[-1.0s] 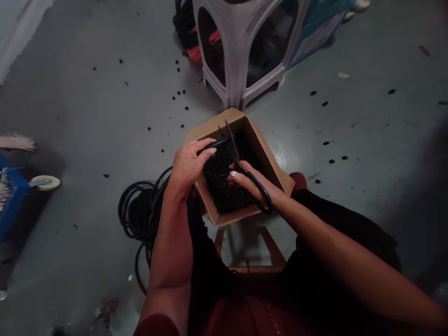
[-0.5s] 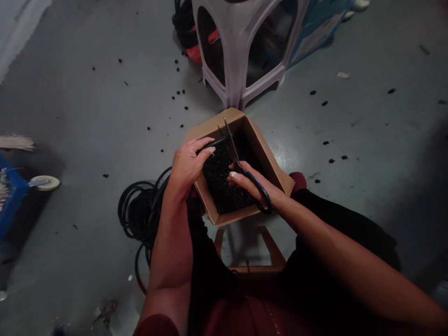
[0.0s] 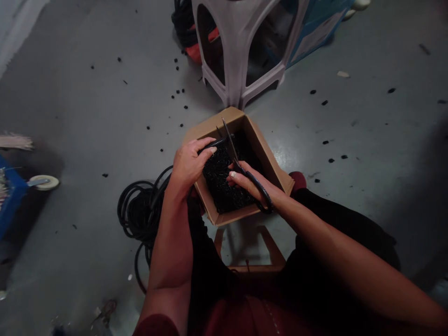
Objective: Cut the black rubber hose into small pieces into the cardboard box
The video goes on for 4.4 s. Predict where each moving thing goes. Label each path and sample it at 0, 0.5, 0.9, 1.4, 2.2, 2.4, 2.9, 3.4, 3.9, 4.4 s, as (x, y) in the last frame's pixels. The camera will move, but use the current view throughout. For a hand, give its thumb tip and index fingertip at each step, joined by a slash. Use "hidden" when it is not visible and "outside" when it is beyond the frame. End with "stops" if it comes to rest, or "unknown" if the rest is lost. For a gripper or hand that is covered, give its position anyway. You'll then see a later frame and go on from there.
left hand: (212, 148)/(217, 141) (212, 149)/(218, 142) (214, 152)/(220, 146) (214, 152)/(221, 146) (214, 150)/(217, 151) (213, 149)/(217, 149) (209, 147)/(215, 137) (210, 148)/(215, 141) (213, 149)/(219, 144) (214, 151)/(219, 144)
right hand: (230, 174)/(227, 168) (229, 174)/(227, 168) (229, 174)/(229, 168) (233, 171)/(235, 173) (232, 173)/(237, 175) (234, 169)/(238, 174) (233, 170)/(235, 172) (231, 175)/(231, 171) stops

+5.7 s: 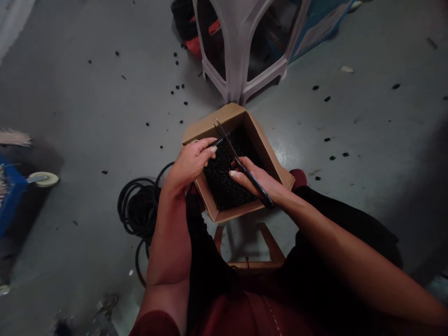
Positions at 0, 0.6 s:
left hand: (215, 148)/(222, 144) (219, 152)/(227, 153)

